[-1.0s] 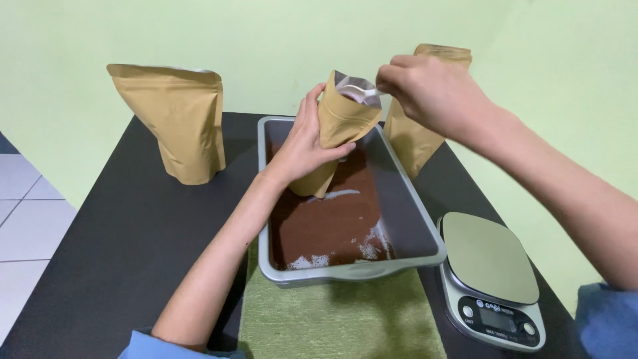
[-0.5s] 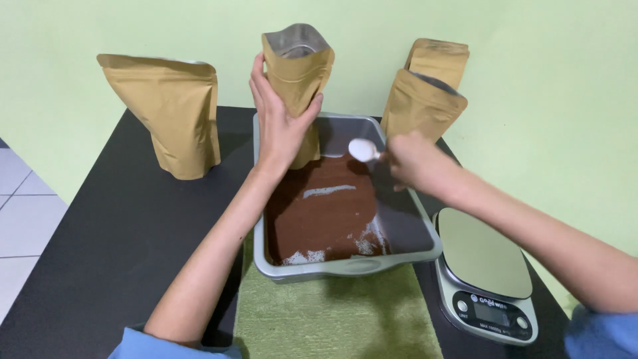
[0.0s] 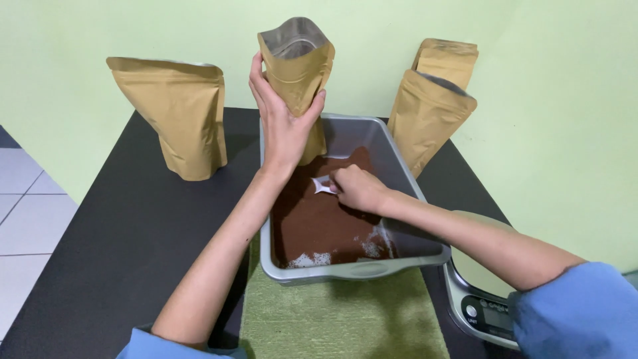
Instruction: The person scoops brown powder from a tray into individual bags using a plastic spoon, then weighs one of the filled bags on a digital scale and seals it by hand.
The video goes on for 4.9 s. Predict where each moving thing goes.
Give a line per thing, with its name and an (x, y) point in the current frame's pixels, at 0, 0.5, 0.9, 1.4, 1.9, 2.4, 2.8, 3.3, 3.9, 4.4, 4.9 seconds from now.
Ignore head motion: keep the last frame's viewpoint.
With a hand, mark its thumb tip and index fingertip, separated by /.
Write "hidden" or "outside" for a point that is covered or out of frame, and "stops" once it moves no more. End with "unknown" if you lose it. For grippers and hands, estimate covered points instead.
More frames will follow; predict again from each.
kraft paper pouch: (298, 93) (300, 96) (306, 103) (330, 124) (332, 126) (312, 107) (313, 108) (315, 110) (317, 119) (335, 131) (327, 124)
white plastic spoon: (327, 186) (318, 199) (359, 182) (424, 83) (364, 78) (377, 194) (338, 214) (315, 212) (383, 165) (408, 82) (396, 68)
left hand: (323, 91)/(262, 53) (325, 94)/(269, 57) (330, 100)/(276, 61) (354, 130)/(321, 76) (355, 131)/(320, 77) (336, 105)/(287, 62) (337, 106)/(287, 63) (339, 108)/(290, 65) (342, 118)/(296, 70) (358, 139)/(332, 83) (350, 127)/(314, 75)
right hand: (344, 189)/(342, 192) (335, 193)/(331, 207) (380, 176)/(377, 190) (452, 82)/(447, 99) (405, 66)/(395, 74) (400, 197)/(399, 204) (362, 219)/(362, 227) (332, 207)/(322, 218) (398, 160)/(398, 173) (430, 78)/(431, 95) (434, 70)/(431, 80)

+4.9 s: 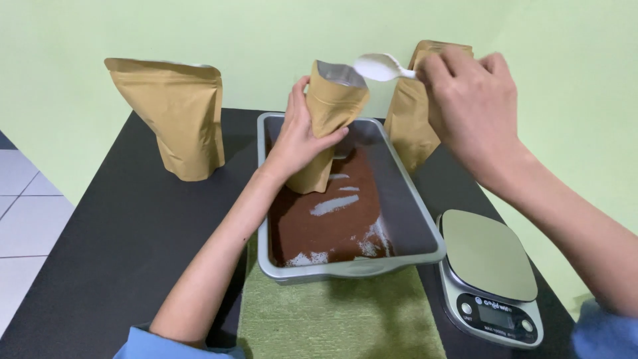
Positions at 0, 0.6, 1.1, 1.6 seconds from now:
kraft paper pouch: (325, 126) (305, 97) (305, 97) (308, 103)
white plastic spoon: (394, 70) (350, 193) (304, 213) (331, 197)
left hand: (349, 128)/(312, 77) (327, 96)/(273, 53) (329, 97)/(274, 54) (332, 101)/(279, 58)
right hand: (432, 72)/(429, 82) (376, 209)/(366, 203) (328, 219)/(323, 226) (351, 196)/(348, 209)

